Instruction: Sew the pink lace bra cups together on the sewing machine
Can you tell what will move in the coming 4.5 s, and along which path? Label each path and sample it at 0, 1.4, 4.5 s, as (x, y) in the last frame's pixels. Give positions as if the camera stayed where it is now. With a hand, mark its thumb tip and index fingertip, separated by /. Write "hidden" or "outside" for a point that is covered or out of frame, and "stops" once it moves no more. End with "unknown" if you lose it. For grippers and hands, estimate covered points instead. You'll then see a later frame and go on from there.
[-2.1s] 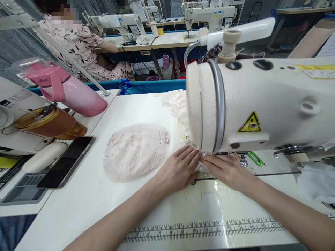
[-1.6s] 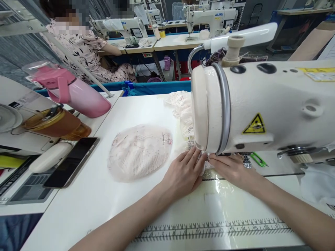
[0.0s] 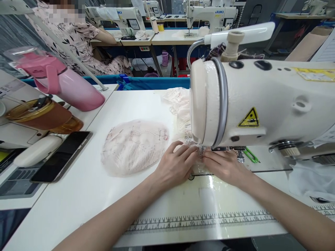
pink lace bra cup: (197, 159) (196, 158) (187, 141)
left hand: (191, 159)/(196, 158) (193, 168)/(202, 155) (198, 164)/(203, 152)
right hand: (211, 160)/(206, 161) (203, 176)/(200, 178) (213, 158)/(203, 155)

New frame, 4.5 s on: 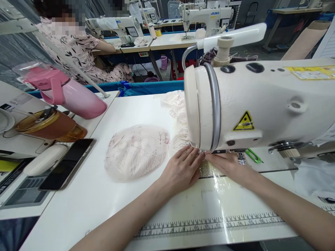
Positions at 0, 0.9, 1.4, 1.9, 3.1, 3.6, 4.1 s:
pink lace bra cup: (187, 144) (187, 145) (185, 141) (185, 138) (184, 147) stops
pink lace bra cup: (137, 152) (137, 152) (137, 152) (137, 152) (139, 148) (144, 149) (38, 158)
left hand: (199, 167)/(204, 155) (201, 166)/(205, 156) (200, 165)/(203, 154) (199, 164)/(202, 153) (151, 154)/(151, 158) (142, 155)/(145, 157) outside

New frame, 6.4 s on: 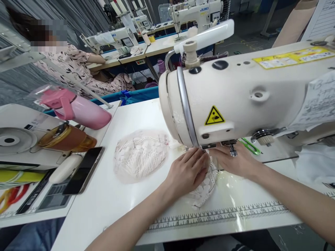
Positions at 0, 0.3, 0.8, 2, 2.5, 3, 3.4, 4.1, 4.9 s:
pink lace bra cup: (204, 178) (196, 167) (195, 162) (198, 162) (195, 158) (193, 155) stops
left hand: (206, 168)/(210, 156) (207, 202)/(204, 194) (189, 183)/(193, 168) (207, 180)/(206, 172) (201, 168)/(201, 173) (201, 172)/(207, 166) (203, 171)/(208, 164) (202, 169)/(210, 163) (193, 163)/(198, 159)
right hand: (220, 152)/(213, 154) (221, 157)/(218, 165) (219, 160)/(210, 161) (218, 164)/(214, 175) (215, 166)/(208, 166) (212, 167)/(207, 169) (214, 165)/(209, 165) (215, 161)/(209, 161) (210, 162)/(201, 163)

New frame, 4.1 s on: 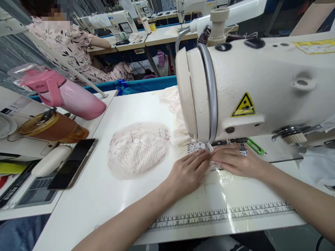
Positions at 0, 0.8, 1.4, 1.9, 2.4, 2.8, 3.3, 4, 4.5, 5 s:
pink lace bra cup: (196, 151) (195, 150) (198, 153) (199, 153) (199, 152) (194, 147) (193, 146) (192, 147) (193, 147) (191, 144)
left hand: (205, 167)/(213, 162) (195, 160)/(201, 157) (200, 162)/(207, 150) (201, 162)/(208, 150) (202, 163)/(207, 157) (199, 160)/(203, 156) (198, 160)/(203, 152) (203, 162)/(206, 150) (202, 162)/(208, 150) (198, 163)/(207, 154)
right hand: (219, 160)/(213, 160) (212, 160)/(203, 161) (219, 154)/(209, 155) (218, 152)/(210, 149) (216, 153)/(208, 149) (212, 158)/(205, 159) (214, 158)/(207, 159) (218, 154)/(212, 154) (220, 150)/(213, 152) (220, 153)/(208, 153)

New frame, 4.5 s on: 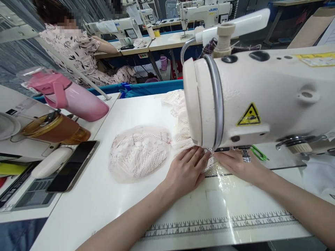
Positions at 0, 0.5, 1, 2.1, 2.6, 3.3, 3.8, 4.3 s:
pink lace bra cup: (195, 152) (193, 148) (191, 147) (188, 145) (188, 145) (187, 145) (184, 142) (182, 141)
left hand: (204, 167)/(210, 155) (200, 169)/(209, 159) (198, 163)/(206, 155) (205, 164)/(209, 155) (204, 163)/(210, 154) (205, 165)/(209, 156) (204, 162)/(206, 153) (205, 162)/(207, 153)
right hand: (222, 155)/(215, 158) (222, 158)/(210, 158) (216, 161)/(208, 163) unknown

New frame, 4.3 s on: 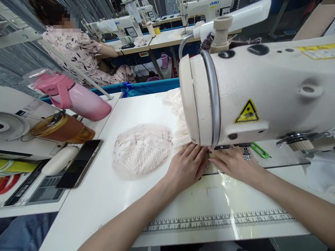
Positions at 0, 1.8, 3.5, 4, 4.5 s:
pink lace bra cup: (142, 151) (131, 161) (204, 175) (201, 162) (199, 157)
left hand: (206, 160)/(208, 151) (137, 149)/(149, 151) (210, 161)/(212, 150) (211, 195)/(209, 171) (189, 175)/(192, 168)
right hand: (214, 160)/(210, 149) (226, 154)/(217, 153) unknown

